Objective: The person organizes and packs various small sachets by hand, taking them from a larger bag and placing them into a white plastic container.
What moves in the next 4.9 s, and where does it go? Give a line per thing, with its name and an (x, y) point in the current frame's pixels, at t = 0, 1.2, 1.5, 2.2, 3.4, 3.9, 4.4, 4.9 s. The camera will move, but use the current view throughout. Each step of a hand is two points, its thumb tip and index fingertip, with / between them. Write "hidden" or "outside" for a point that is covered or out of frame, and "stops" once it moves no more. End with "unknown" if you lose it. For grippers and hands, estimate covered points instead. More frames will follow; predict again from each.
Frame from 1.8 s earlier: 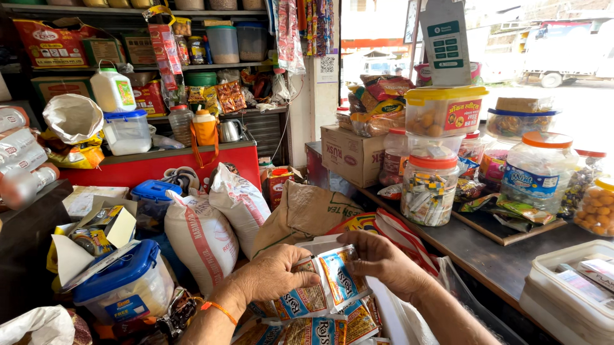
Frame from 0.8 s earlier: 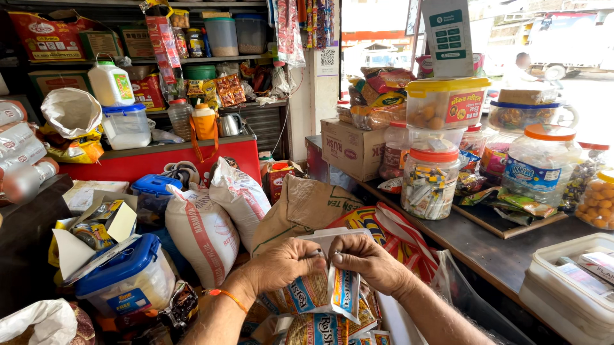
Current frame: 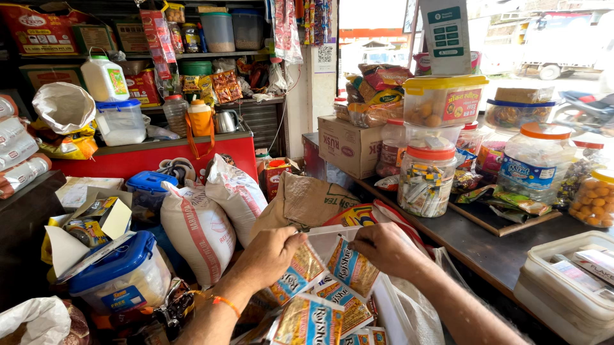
strip of blue and gold Rajshree sachets: (296, 292) (302, 289) (305, 294) (301, 289) (296, 268) (316, 247) (288, 226) (324, 263)
left hand: (306, 236)/(295, 247) (318, 269)/(315, 271) (320, 275)/(320, 275) (314, 263)/(311, 268) (312, 221)/(307, 217) (312, 269)/(301, 248) (265, 191)/(268, 181) (296, 278)/(312, 274)
right hand: (352, 245)/(361, 247) (333, 256)/(332, 211) (323, 271)/(316, 254) (321, 268)/(323, 262) (345, 219)/(325, 220) (343, 193)/(342, 193) (364, 144)/(362, 143) (388, 189)/(383, 185)

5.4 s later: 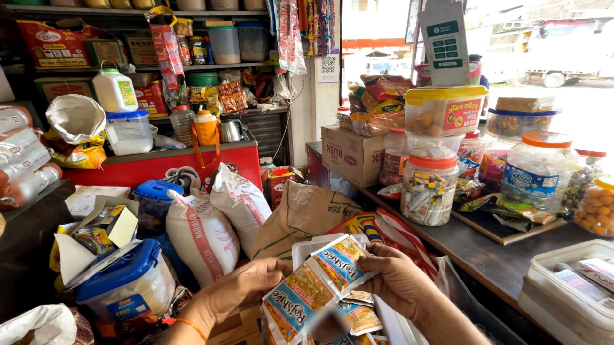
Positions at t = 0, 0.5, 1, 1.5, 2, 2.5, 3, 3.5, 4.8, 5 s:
strip of blue and gold Rajshree sachets: (312, 289) (306, 305) (310, 307) (315, 300) (316, 299) (309, 277) (342, 282) (344, 312) (329, 311) (332, 312)
left hand: (281, 281)/(294, 280) (309, 276)/(310, 276) (319, 277)/(320, 277) (327, 282)/(332, 273) (337, 274)/(337, 276) (318, 238)/(319, 243) (314, 256)/(309, 274) (327, 262)/(326, 224) (319, 264)/(302, 269) (313, 261)/(296, 269)
right hand: (360, 256)/(351, 247) (348, 277)/(352, 250) (333, 279)/(325, 276) (337, 272)/(332, 271) (340, 266)/(337, 264) (357, 238)/(357, 263) (346, 244)/(342, 244) (334, 293)/(324, 289) (329, 298)/(328, 304) (326, 301)/(328, 300)

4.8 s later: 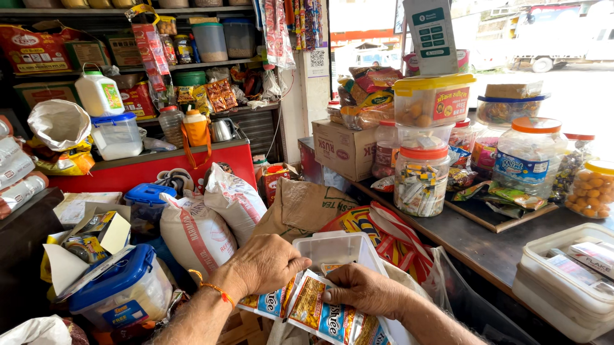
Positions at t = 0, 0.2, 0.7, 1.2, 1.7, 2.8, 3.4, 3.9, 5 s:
strip of blue and gold Rajshree sachets: (321, 311) (324, 312) (332, 310) (330, 306) (347, 277) (329, 263) (318, 253) (325, 244) (337, 245)
blue and gold Rajshree sachet: (269, 299) (263, 297) (260, 288) (256, 287) (257, 260) hidden hidden hidden hidden
left hand: (309, 264)/(292, 269) (303, 261)/(287, 270) (294, 250)/(274, 263) (285, 243)/(267, 259) (255, 218)/(250, 236) (300, 223)/(301, 218) (288, 215)/(288, 215) (303, 221)/(297, 218) (330, 232)/(330, 240)
right hand: (321, 298)/(320, 303) (318, 301)/(320, 300) (317, 293)/(313, 290) (320, 288)/(314, 288) (352, 232)/(344, 240) (309, 216)/(306, 216) (311, 231)/(315, 237) (328, 217)/(324, 221) (338, 208)/(338, 208)

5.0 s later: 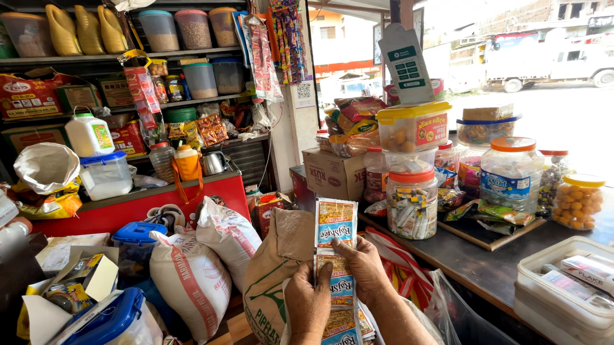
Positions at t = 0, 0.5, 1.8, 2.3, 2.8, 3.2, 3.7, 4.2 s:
strip of blue and gold Rajshree sachets: (337, 278) (332, 283) (334, 309) (335, 319) (335, 319) (332, 321) (321, 321) (320, 316)
blue and gold Rajshree sachet: hidden hidden hidden hidden hidden (347, 297) (355, 281) (345, 312)
left hand: (328, 265)/(328, 273) (310, 262)/(317, 251) (321, 273)/(329, 282) (325, 278)/(331, 287) (317, 275)/(328, 278) (316, 272)/(325, 284) (294, 270)/(302, 287) (294, 265)/(306, 277)
right hand: (335, 239)/(334, 239) (345, 238)/(337, 235) (331, 262)/(332, 270) (326, 275)/(333, 287) (323, 268)/(327, 280) (322, 263)/(336, 275) (338, 248)/(339, 257) (325, 265)/(334, 270)

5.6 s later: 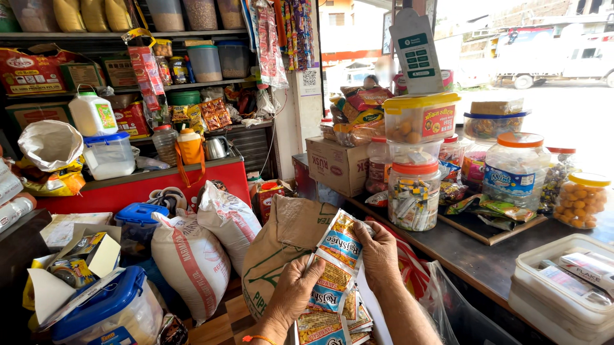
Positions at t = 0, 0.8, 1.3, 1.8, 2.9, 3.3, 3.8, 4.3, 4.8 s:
strip of blue and gold Rajshree sachets: (333, 276) (329, 305) (324, 306) (325, 302) (311, 315) (314, 319) (316, 319) (323, 303) (332, 269)
blue and gold Rajshree sachet: hidden hidden hidden hidden (358, 256) (333, 256) hidden hidden hidden
left hand: (323, 259)/(333, 269) (333, 277)/(331, 288) (329, 274)/(336, 280) (322, 262)/(334, 273) (287, 254)/(296, 262) (288, 256)/(296, 260) (296, 256)/(303, 266) (302, 253)/(308, 253) (326, 268)/(335, 267)
right hand: (358, 223)/(355, 224) (320, 260)/(318, 264) (324, 258)/(327, 261) (320, 251)/(326, 265) (358, 216)/(367, 231) (324, 225)/(337, 235) (322, 240)/(327, 247) (312, 259)/(307, 258) (366, 217)/(362, 225)

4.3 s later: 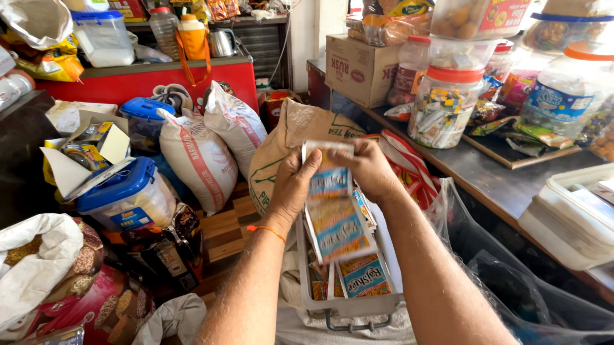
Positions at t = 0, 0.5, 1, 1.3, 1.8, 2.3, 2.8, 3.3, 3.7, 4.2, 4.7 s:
strip of blue and gold Rajshree sachets: (335, 203) (348, 172) (327, 167) (340, 177) (335, 193) (317, 207) (321, 217) (318, 215) (297, 209) (320, 206) (348, 199)
blue and gold Rajshree sachet: hidden hidden hidden hidden hidden hidden hidden (354, 207) (362, 185) (347, 197) hidden
left hand: (318, 151)/(324, 153) (343, 169)/(352, 170) (311, 162)/(323, 150) (326, 170)/(340, 156) (320, 178)/(334, 177) (309, 187)/(333, 188) (334, 193)/(332, 203) (324, 177)/(326, 192) (309, 176)/(307, 193) (312, 152)/(319, 159) (338, 159)/(334, 150)
right hand: (327, 160)/(322, 159) (394, 121)/(386, 130) (367, 139)/(361, 124) (380, 142)/(375, 124) (378, 160)/(369, 144) (339, 180)/(335, 176) (337, 193)/(338, 198) (335, 182)/(334, 187) (353, 158)/(357, 169) (356, 144)/(350, 154) (359, 152)/(352, 147)

